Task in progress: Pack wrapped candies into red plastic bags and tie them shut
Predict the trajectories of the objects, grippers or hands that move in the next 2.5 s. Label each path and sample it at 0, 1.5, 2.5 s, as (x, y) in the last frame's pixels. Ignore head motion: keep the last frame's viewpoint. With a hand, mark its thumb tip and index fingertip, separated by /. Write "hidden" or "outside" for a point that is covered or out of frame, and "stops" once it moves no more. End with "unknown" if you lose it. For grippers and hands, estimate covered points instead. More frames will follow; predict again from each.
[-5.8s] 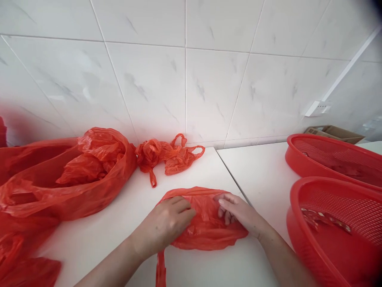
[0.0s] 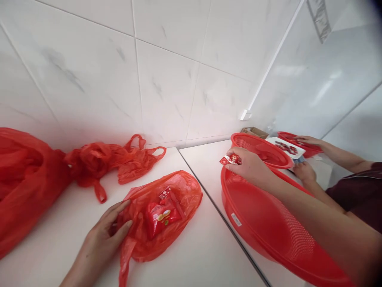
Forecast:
red plastic bag: (162, 215) (157, 212) (144, 203)
large red candy packet bunch: (163, 214) (163, 214) (153, 211)
bunch of small red-and-white wrapped candies: (231, 159) (174, 205) (169, 198)
left hand: (130, 218)/(128, 202) (125, 222)/(104, 201) (42, 213)/(43, 195)
right hand: (228, 165)/(227, 161) (191, 185)/(187, 187) (200, 145)/(205, 136)

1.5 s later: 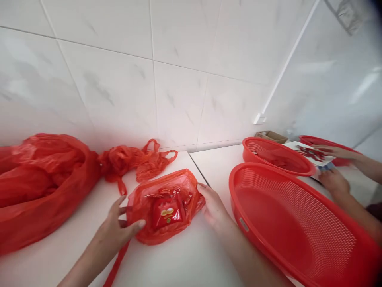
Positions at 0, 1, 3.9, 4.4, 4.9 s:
red plastic bag: (165, 207) (154, 195) (158, 213) (154, 226) (163, 220)
large red candy packet bunch: (167, 212) (161, 201) hidden hidden hidden
bunch of small red-and-white wrapped candies: (180, 203) (175, 193) hidden hidden hidden
left hand: (139, 213)/(123, 195) (83, 196)/(83, 184) (140, 183)/(141, 192) (152, 190)/(151, 199) (162, 211)/(162, 188)
right hand: (196, 184)/(193, 187) (203, 148)/(210, 140) (184, 170)/(178, 187) (147, 196)/(144, 186) (166, 181)/(164, 187)

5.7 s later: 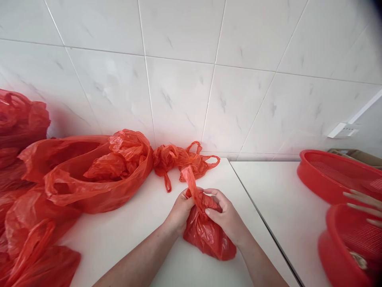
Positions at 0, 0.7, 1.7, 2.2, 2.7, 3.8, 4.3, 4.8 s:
red plastic bag: (208, 230) (216, 229) (224, 220) (226, 235) outside (46, 224) stops
red plastic bag: (197, 165) (197, 165) (197, 165) (197, 165) (197, 165) (192, 167) (216, 181) (203, 179)
left hand: (204, 197)/(203, 193) (212, 208)/(216, 208) (216, 241)/(215, 207) (216, 246)/(224, 229) outside (188, 180)/(181, 173) (200, 183)/(200, 182) (169, 170)/(166, 168)
right hand: (207, 209)/(204, 194) (224, 195)/(220, 191) (244, 187)/(235, 190) (233, 191)/(225, 197) (221, 200)/(221, 199) (221, 196)/(218, 199) (232, 189)/(236, 182) (236, 191)/(238, 185)

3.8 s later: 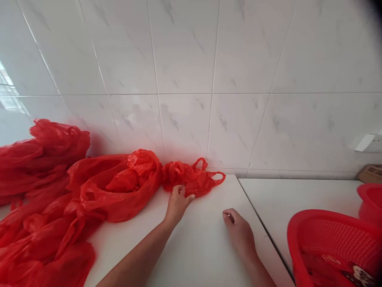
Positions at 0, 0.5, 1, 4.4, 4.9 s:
red plastic bag: (198, 183) (222, 199) (209, 195) (221, 224) (216, 238)
left hand: (192, 195)/(186, 188) (203, 199)/(203, 198) (175, 185)/(173, 183) (209, 210)/(208, 210) unknown
right hand: (225, 215)/(223, 218) (235, 207)/(242, 200) (239, 210)/(243, 203) (232, 234)/(224, 229) unknown

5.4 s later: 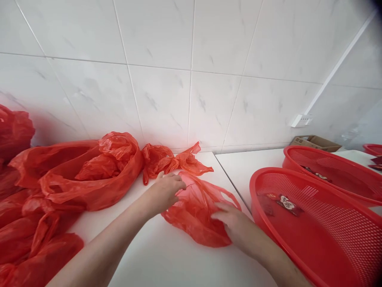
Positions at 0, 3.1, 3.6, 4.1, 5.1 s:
bunch of red candy packets with white label: (285, 204) (201, 202) (194, 202) stops
small red wrapped candy: hidden hidden hidden (276, 198) (202, 205)
small red wrapped candy: hidden hidden hidden (290, 245) (259, 205)
left hand: (176, 195)/(186, 193) (172, 201)/(167, 192) stops
right hand: (227, 221)/(215, 222) (208, 198)/(202, 200) (288, 219)/(287, 218) (275, 199)/(280, 201) unknown

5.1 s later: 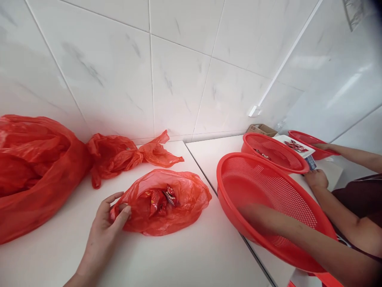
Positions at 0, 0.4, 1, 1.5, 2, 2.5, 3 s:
red plastic bag: (163, 203) (166, 204) (162, 207) (160, 187) (135, 211) (149, 205) (150, 200)
small red wrapped candy: (224, 194) (214, 183) (174, 202) hidden hidden hidden hidden
left hand: (131, 206)/(124, 195) (128, 207)/(125, 197) (122, 198)/(113, 186) (118, 146)/(116, 90) (102, 148)/(112, 152) (154, 172)/(157, 159) (142, 161)/(139, 169)

